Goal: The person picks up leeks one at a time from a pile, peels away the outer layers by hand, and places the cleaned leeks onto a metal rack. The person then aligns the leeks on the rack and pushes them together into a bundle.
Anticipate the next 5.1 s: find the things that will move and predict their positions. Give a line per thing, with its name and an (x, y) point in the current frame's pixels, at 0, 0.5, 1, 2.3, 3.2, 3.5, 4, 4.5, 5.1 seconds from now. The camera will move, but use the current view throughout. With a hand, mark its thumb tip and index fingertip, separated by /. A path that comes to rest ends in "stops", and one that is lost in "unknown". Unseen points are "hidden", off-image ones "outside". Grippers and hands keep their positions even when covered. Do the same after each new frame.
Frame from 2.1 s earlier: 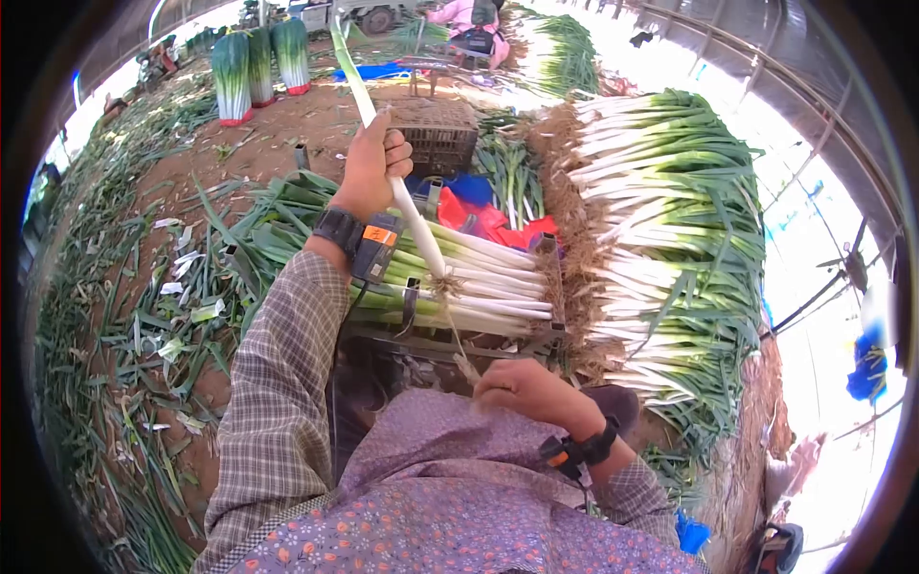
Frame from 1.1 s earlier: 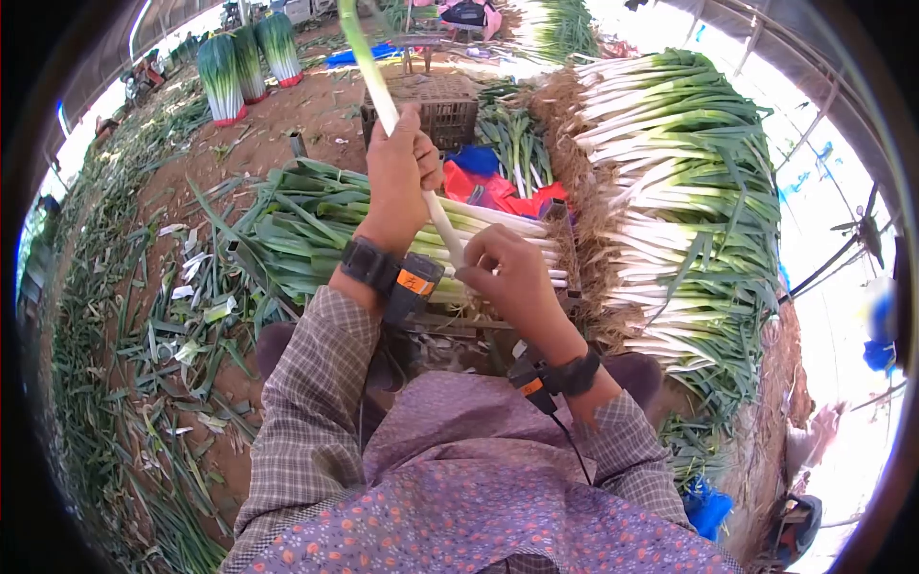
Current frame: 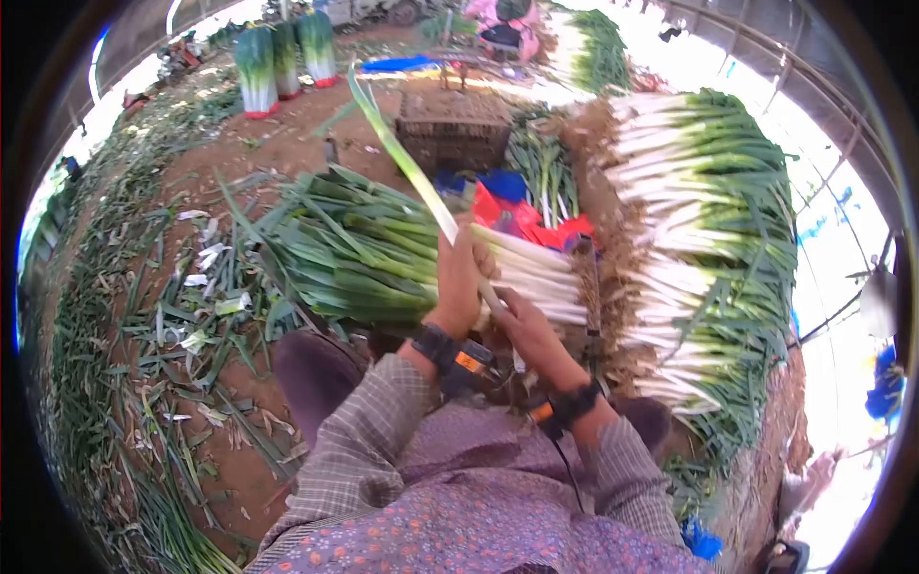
long white and green leek: (435, 205) (436, 235) (457, 273) hidden hidden hidden hidden hidden hidden
long white and green leek: hidden hidden hidden (681, 342) (603, 205) (446, 218) (455, 272) (471, 271) hidden
left hand: (465, 220)/(470, 214) (441, 275)/(446, 268) (432, 278)/(438, 267) (422, 281)/(420, 274) (437, 278)/(436, 272) (434, 277)/(434, 271) (422, 256)/(429, 246) (432, 277)/(438, 262) (415, 277)/(417, 262)
right hand: (493, 313)/(487, 303) (532, 285)/(525, 270) (549, 312)/(554, 306) (657, 334)/(659, 342) (596, 217)/(604, 191) (517, 277)/(505, 258) (533, 300)/(532, 293) (571, 298)/(568, 293) (683, 363)/(682, 364)

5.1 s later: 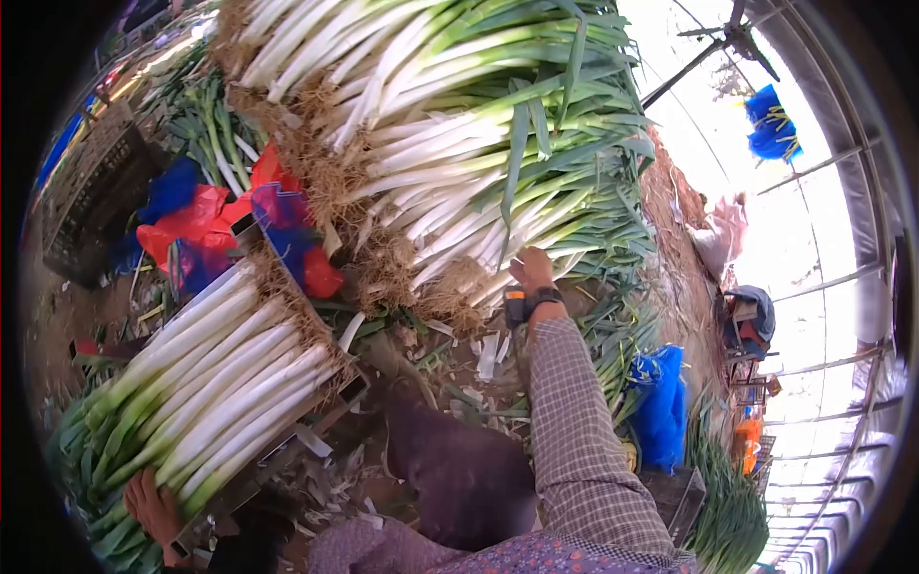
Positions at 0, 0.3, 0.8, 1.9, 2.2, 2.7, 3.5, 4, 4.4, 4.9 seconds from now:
long white and green leek: (537, 247) (536, 246) (615, 321) (158, 455) (166, 454) hidden hidden hidden hidden hidden
long white and green leek: hidden hidden hidden hidden hidden (545, 273) (537, 293) (427, 221) hidden (292, 230)
pale scrap of leek skin: hidden hidden hidden hidden hidden hidden (459, 366) (257, 480) hidden outside
left hand: (159, 489)/(144, 470) (159, 488)/(142, 471) (166, 496)/(147, 476) (140, 485)/(131, 474) (149, 486)/(139, 476) (145, 476)/(133, 464) (142, 476)/(131, 463) (144, 488)/(129, 470) unknown
right hand: (524, 245)/(522, 247) (527, 239)/(521, 240) (646, 274)/(624, 264) (243, 395)/(232, 384) (280, 432)/(259, 412) (522, 295)/(523, 286) (540, 282)/(534, 282) (574, 138)/(461, 177) unknown

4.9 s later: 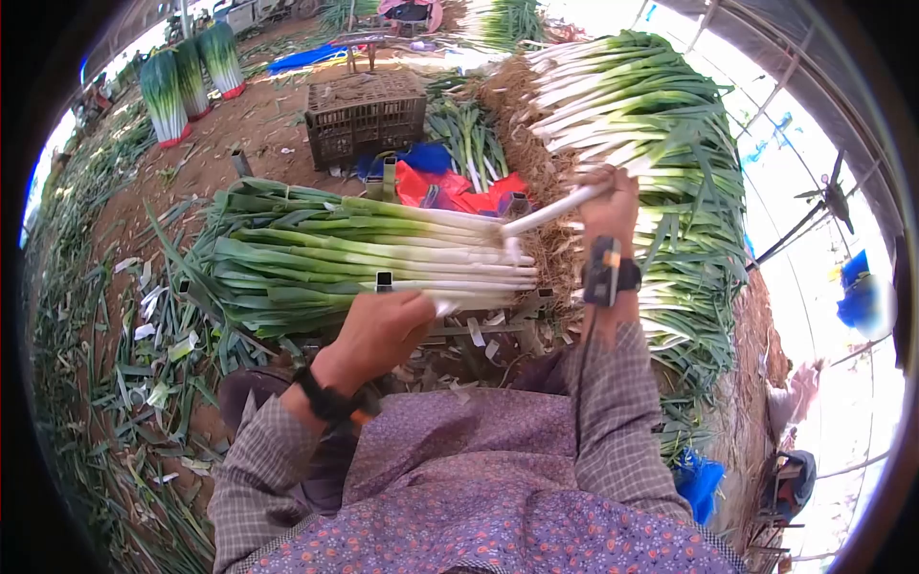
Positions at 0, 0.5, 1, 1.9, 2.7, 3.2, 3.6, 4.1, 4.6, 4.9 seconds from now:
long white and green leek: (600, 188) (586, 182) (400, 248) hidden hidden hidden hidden hidden hidden hidden
long white and green leek: hidden hidden hidden hidden hidden (617, 301) (654, 257) (482, 165) (371, 299) (392, 290)
left hand: (433, 325)/(428, 318) (369, 223)/(369, 217) (361, 250)/(359, 243) (365, 238)/(358, 236) (366, 239)/(357, 236) (363, 239)/(355, 237) (363, 239)/(363, 234) (313, 253)/(314, 247) (329, 305)/(333, 293) (339, 277)/(351, 258)
right hand: (621, 168)/(618, 172) (588, 165)/(595, 157) (445, 246)/(434, 241) (669, 288)/(666, 289) (621, 322)/(618, 324) (605, 292)/(600, 296) (661, 255)/(652, 252) (471, 174)/(473, 152) (483, 292)/(469, 279) (513, 286)/(506, 276)

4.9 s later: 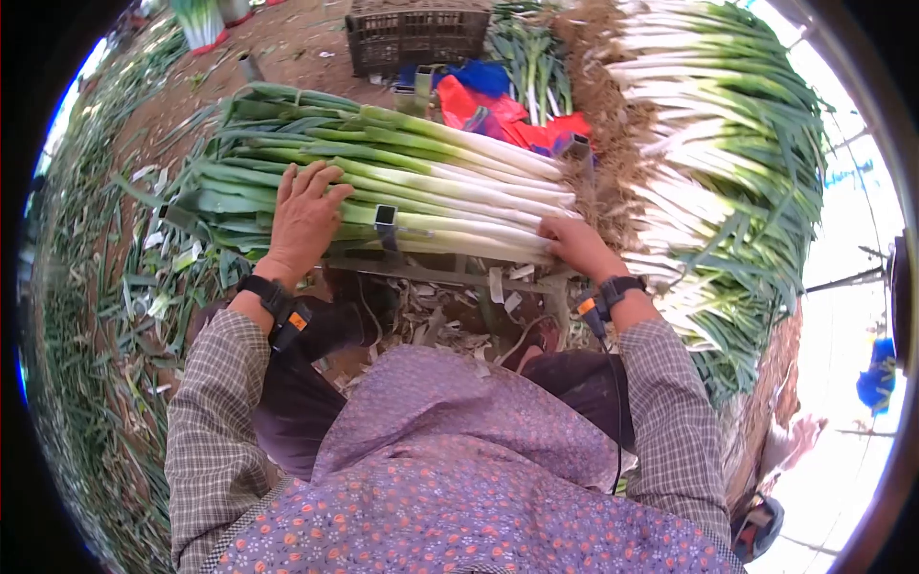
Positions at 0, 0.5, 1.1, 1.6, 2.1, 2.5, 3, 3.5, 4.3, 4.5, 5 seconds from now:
pair of leeks: hidden hidden hidden hidden (678, 311) (697, 295) (722, 376) (392, 150) (417, 197) stops
left hand: (333, 206)/(348, 185) (351, 229)/(356, 213) (326, 218)/(336, 202) (346, 229)/(346, 209) (344, 224)/(337, 212) (336, 226)/(328, 212) (362, 232)/(367, 206) (354, 241)/(365, 219) (369, 209)/(385, 191) stops
right hand: (551, 247)/(546, 233) (543, 251)/(537, 245) (536, 251)/(535, 240) (721, 239)/(720, 228) (658, 305)/(652, 311) (691, 289)/(683, 290) (714, 391)/(698, 381) (483, 200)/(471, 154) (531, 230)/(514, 210) (533, 230)/(522, 209) (530, 249)/(522, 239)

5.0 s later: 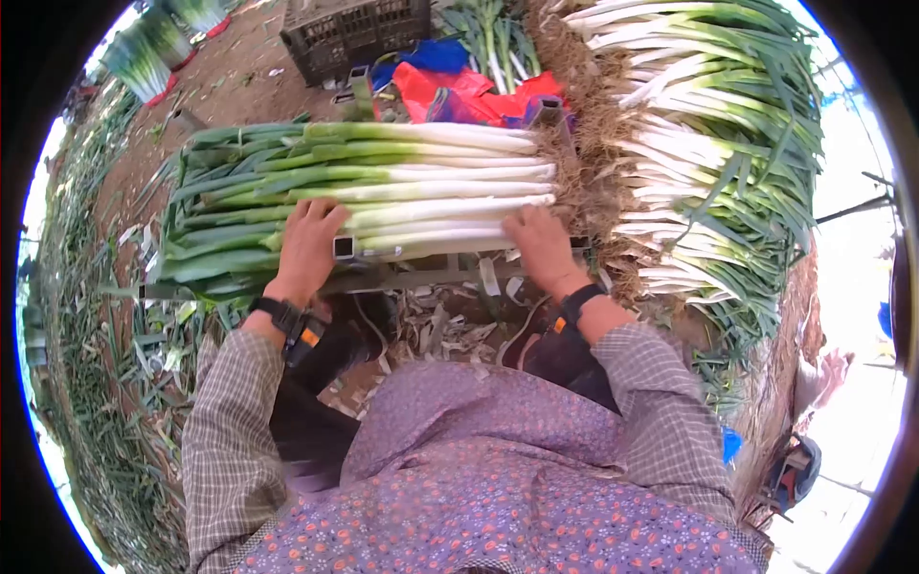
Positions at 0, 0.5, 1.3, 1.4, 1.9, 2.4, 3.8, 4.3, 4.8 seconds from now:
pair of leeks: (388, 212) (412, 207) hidden hidden hidden hidden hidden hidden hidden
thick leek with trimmed top: hidden hidden hidden hidden hidden (693, 243) (789, 134) (369, 174) (370, 189)
left hand: (334, 234)/(343, 217) (353, 214)/(345, 212) (358, 213)/(348, 210) (356, 210)/(345, 208) (350, 212)/(345, 208) (346, 212)/(334, 206) (351, 209)/(348, 198) (350, 207)/(346, 198) (346, 225)/(348, 217)
right hand: (514, 239)/(503, 229) (701, 226)/(695, 223) (701, 256)/(698, 254) (692, 226)/(696, 223) (657, 200)/(643, 187) (684, 233)/(690, 229) (801, 109)/(842, 93) (458, 177)/(446, 153) (478, 190)/(475, 180)

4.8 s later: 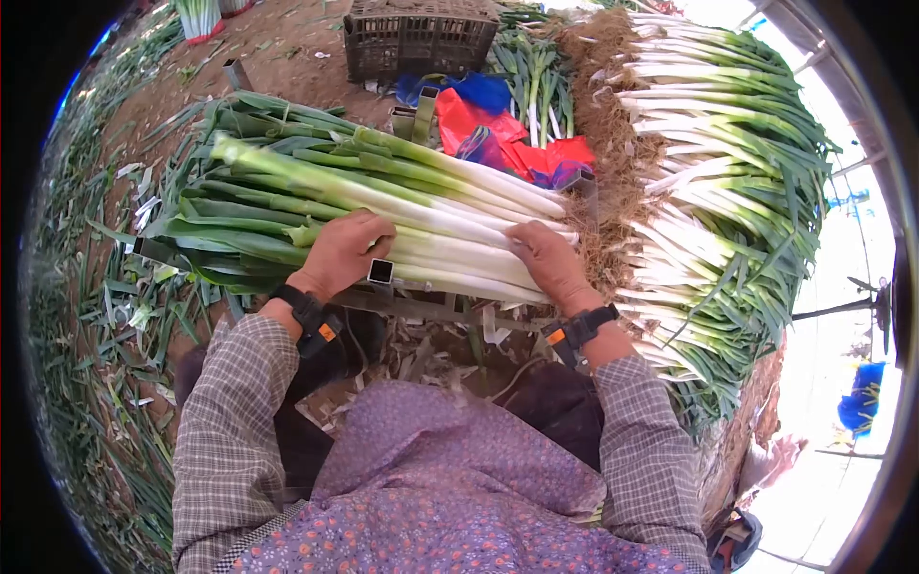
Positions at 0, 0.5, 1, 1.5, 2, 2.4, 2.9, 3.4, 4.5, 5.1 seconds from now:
thick leek with trimmed top: (395, 208) (398, 235) stops
long white and green leek: hidden hidden hidden hidden hidden (657, 348) (696, 300) (399, 199) (398, 213) (398, 213)
long white and green leek: hidden hidden hidden hidden hidden hidden hidden hidden (703, 319) (659, 310)
left hand: (381, 245)/(386, 238) (378, 230)/(376, 222) (369, 236)/(367, 211) (356, 243)/(360, 210) (350, 237)/(353, 206) (359, 243)/(349, 207) (360, 241)/(357, 209) (375, 235)/(376, 215) (378, 202)/(379, 181) (398, 202)/(374, 183)
right hand: (513, 246)/(512, 235) (526, 260)/(525, 253) (710, 292)/(705, 285) (659, 333)/(658, 331) (638, 338)/(636, 340) (672, 341)/(669, 341) (727, 306)/(728, 290) (483, 221)/(467, 205) (704, 266)/(699, 257) (637, 294)/(629, 296)

